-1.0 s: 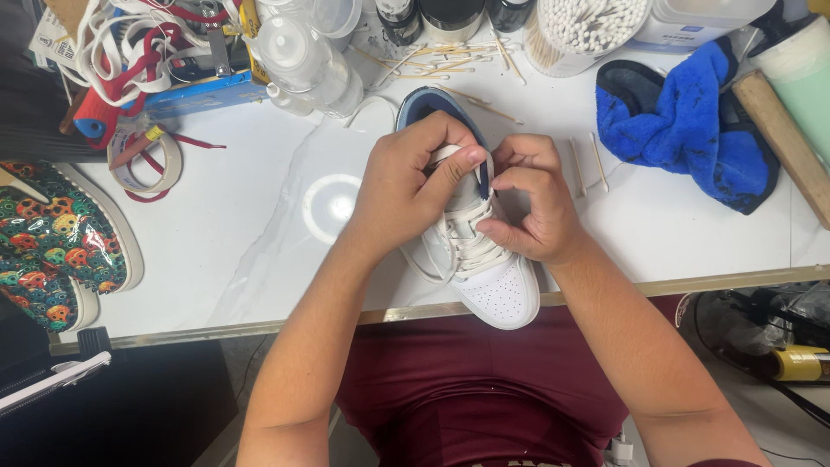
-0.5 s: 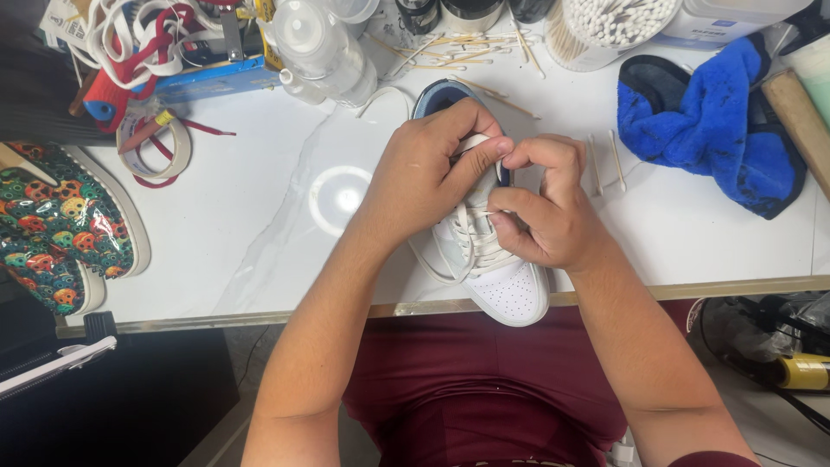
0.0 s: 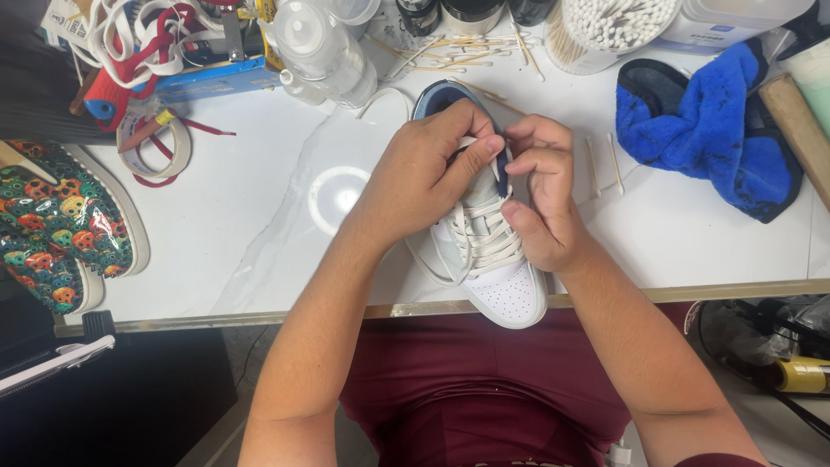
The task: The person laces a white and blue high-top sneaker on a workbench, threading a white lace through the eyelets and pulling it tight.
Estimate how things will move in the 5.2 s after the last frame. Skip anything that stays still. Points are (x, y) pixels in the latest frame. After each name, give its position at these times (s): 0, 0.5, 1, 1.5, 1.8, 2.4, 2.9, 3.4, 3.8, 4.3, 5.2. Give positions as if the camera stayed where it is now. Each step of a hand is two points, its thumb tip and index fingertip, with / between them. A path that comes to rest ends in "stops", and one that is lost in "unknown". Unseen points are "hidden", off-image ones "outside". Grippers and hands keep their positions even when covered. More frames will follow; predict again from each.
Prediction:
white and blue sneaker: (477, 210) (479, 207) (482, 204) (474, 200) (474, 200) (474, 200) (490, 204) (465, 195) (459, 190) (459, 186) (505, 178)
white shoelace: (481, 228) (484, 225) (486, 219) (486, 219) (473, 208) (486, 186) (556, 177) (484, 195) (479, 202) (477, 192) (489, 204)
left hand: (497, 141)/(480, 148) (483, 140)/(468, 148) (369, 210)/(340, 177) (406, 248)/(410, 232) (335, 253)/(327, 233) (391, 255)/(390, 229) (485, 177)/(486, 126) (399, 210)/(377, 166) (400, 204)/(424, 182) (415, 169)/(442, 125) (476, 160)/(473, 130)
right hand: (503, 204)/(513, 169) (513, 194)/(512, 160) (515, 196)/(509, 139) (499, 197)/(514, 174) (475, 158)/(485, 147) (620, 207)/(642, 150) (800, 172)/(788, 134) (470, 124)/(450, 102) (462, 142)/(442, 117) (510, 138)/(497, 94) (498, 117)/(500, 97)

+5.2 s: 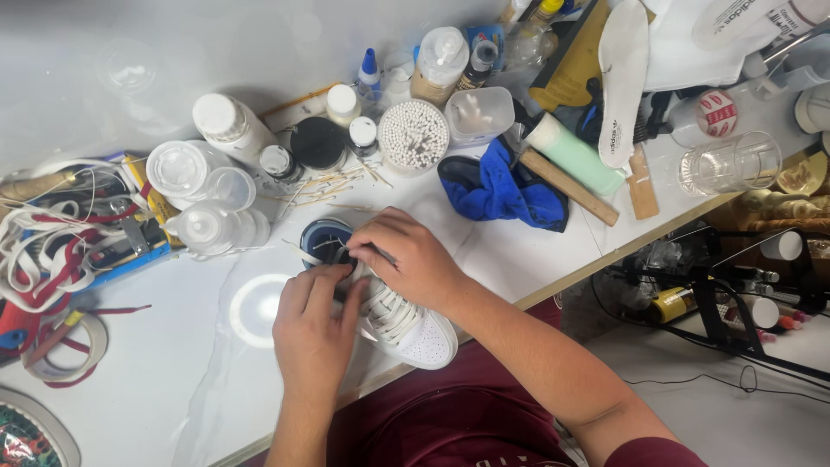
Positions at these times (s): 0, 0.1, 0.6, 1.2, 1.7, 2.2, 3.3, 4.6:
white and blue sneaker: (377, 296) (377, 297) (376, 302) (379, 306) (368, 307) (368, 308) (291, 229) hidden
white shoelace: (384, 305) (384, 309) (381, 319) (383, 329) (373, 333) (379, 332) (285, 221) hidden
left hand: (356, 288)/(343, 273) (347, 286)/(337, 272) (348, 288)/(336, 275) (339, 288)/(329, 264) (322, 253)/(302, 239) (322, 297)/(327, 266) (354, 354)/(308, 328) (406, 211)/(382, 197)
right hand: (358, 255)/(353, 244) (359, 258)/(346, 245) (362, 278)/(345, 260) (360, 283)/(335, 253) (372, 301)/(343, 284) (380, 315)/(369, 279) (483, 268)/(504, 219) (727, 79)/(753, 66)

